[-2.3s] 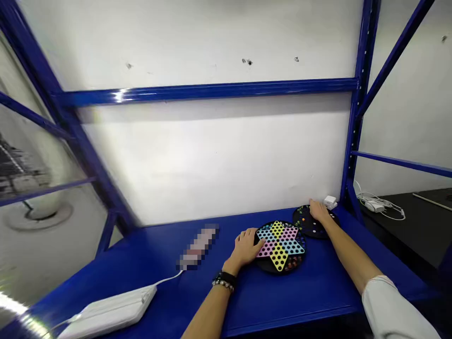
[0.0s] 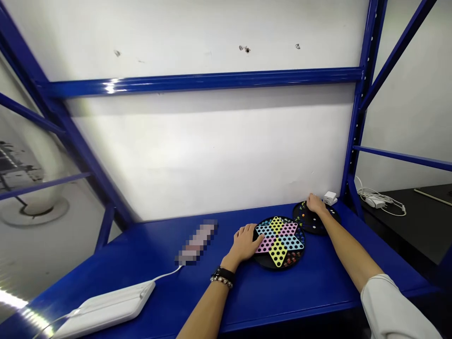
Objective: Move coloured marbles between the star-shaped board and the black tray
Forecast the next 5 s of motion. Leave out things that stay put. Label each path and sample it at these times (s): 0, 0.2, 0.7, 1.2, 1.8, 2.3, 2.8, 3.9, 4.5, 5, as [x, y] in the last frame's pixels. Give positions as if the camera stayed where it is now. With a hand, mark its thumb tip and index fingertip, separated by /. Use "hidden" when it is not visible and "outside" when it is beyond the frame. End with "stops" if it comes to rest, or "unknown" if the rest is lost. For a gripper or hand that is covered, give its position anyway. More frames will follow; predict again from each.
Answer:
left hand: [262, 235]/[259, 226] [262, 234]/[259, 227] [261, 235]/[259, 227] [262, 234]/[259, 227] [263, 234]/[259, 226] [263, 233]/[259, 226] [262, 235]/[259, 226] [261, 234]/[259, 226] [254, 296]/[255, 282] [266, 241]/[260, 252]
right hand: [308, 200]/[308, 200] [307, 203]/[307, 202] [300, 203]/[302, 202] [306, 193]/[307, 197] [297, 218]/[302, 222] [301, 223]/[302, 224] [261, 254]/[263, 251] [253, 297]/[252, 263] [271, 284]/[268, 254] [327, 224]/[325, 221]

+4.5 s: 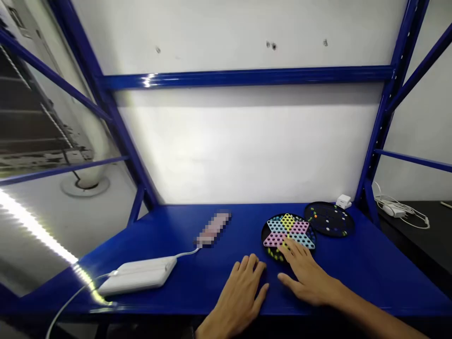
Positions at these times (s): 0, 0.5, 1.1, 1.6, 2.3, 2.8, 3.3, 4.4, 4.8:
left hand: [264, 282]/[264, 270] [277, 234]/[269, 243] [272, 235]/[269, 245] [268, 231]/[265, 240] [260, 224]/[261, 231] [259, 223]/[262, 227] [261, 224]/[263, 229] [264, 225]/[264, 233] [265, 225]/[265, 234]
right hand: [280, 274]/[277, 246] [337, 224]/[335, 221] [278, 241]/[278, 243] [274, 253]/[276, 254] [269, 225]/[264, 226] [321, 209]/[319, 203] [318, 208]/[323, 201] [307, 208]/[305, 207] [305, 209]/[303, 205]

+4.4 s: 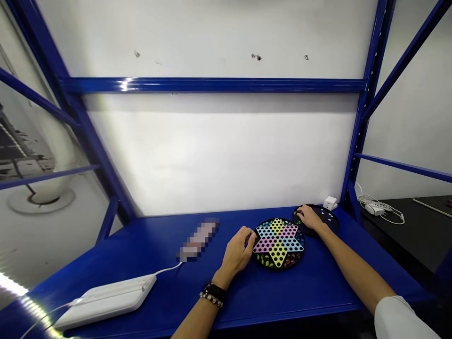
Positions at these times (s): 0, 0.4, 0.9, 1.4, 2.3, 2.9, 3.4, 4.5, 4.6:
orange marble: [304, 219] [304, 219] [304, 219] [304, 219] [304, 219] [304, 219] [305, 220] [256, 234] [256, 234]
left hand: [255, 233]/[255, 241] [256, 233]/[256, 242] [257, 235]/[256, 243] [252, 233]/[254, 240] [254, 233]/[254, 241] [252, 234]/[253, 238] [252, 245]/[258, 235] [247, 239]/[254, 233] [247, 238]/[254, 233]
right hand: [298, 213]/[296, 213] [296, 215]/[295, 211] [297, 211]/[296, 212] [249, 237]/[250, 238] [298, 223]/[295, 225] [259, 240]/[254, 241] [309, 222]/[306, 220] [257, 235]/[254, 236] [257, 234]/[255, 236]

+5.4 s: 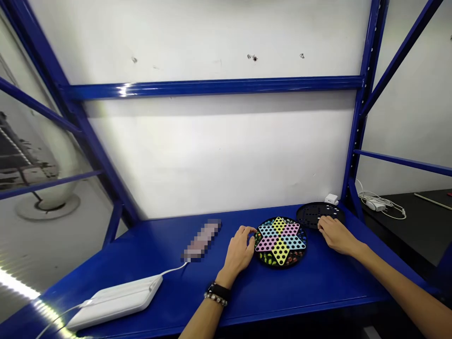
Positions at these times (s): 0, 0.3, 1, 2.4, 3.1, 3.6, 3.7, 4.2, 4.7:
round black tray with printed reverse: [320, 216] [309, 205] [280, 235] [279, 239] [279, 239] [279, 236] [280, 235] [310, 195] [305, 200]
left hand: [252, 237]/[257, 233] [252, 234]/[257, 232] [257, 235]/[254, 240] [262, 232]/[262, 223] [257, 229]/[257, 228] [257, 223]/[256, 225] [256, 220]/[256, 222] [255, 230]/[257, 224] [250, 231]/[255, 222]
right hand: [320, 226]/[320, 231] [333, 194]/[332, 203] [288, 212]/[292, 214] [279, 230]/[281, 217] [280, 229]/[283, 218] [285, 220]/[293, 219] [286, 214]/[294, 217] [326, 186]/[329, 196] [301, 206]/[308, 209]

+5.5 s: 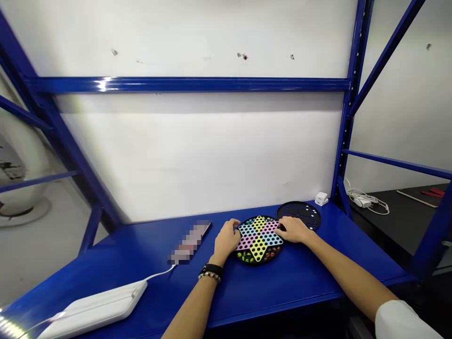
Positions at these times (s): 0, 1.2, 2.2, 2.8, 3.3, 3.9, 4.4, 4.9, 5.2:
right hand: [276, 229]/[280, 229] [278, 226]/[281, 235] [291, 233]/[295, 226] [301, 242]/[297, 240] [296, 222]/[295, 221] [274, 231]/[277, 233] [274, 230]/[279, 239] [273, 229]/[277, 237] [273, 229]/[275, 234]

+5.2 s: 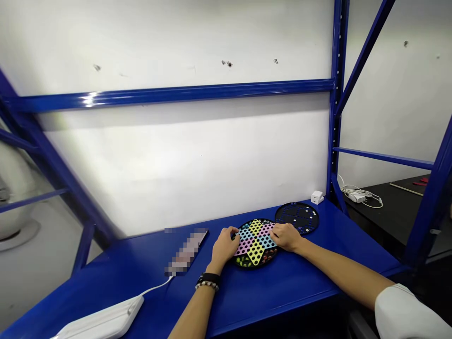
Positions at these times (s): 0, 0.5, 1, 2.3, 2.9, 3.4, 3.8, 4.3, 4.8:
round star-pattern checkers board: [255, 243] [255, 243] [256, 243] [257, 242] [258, 242] [254, 252] stops
right hand: [270, 231]/[274, 236] [270, 232]/[275, 237] [272, 232]/[277, 237] [272, 228]/[277, 230] [270, 231]/[272, 225] [272, 229]/[272, 232] [264, 232]/[266, 228] [264, 228]/[266, 229] [264, 228]/[267, 233]

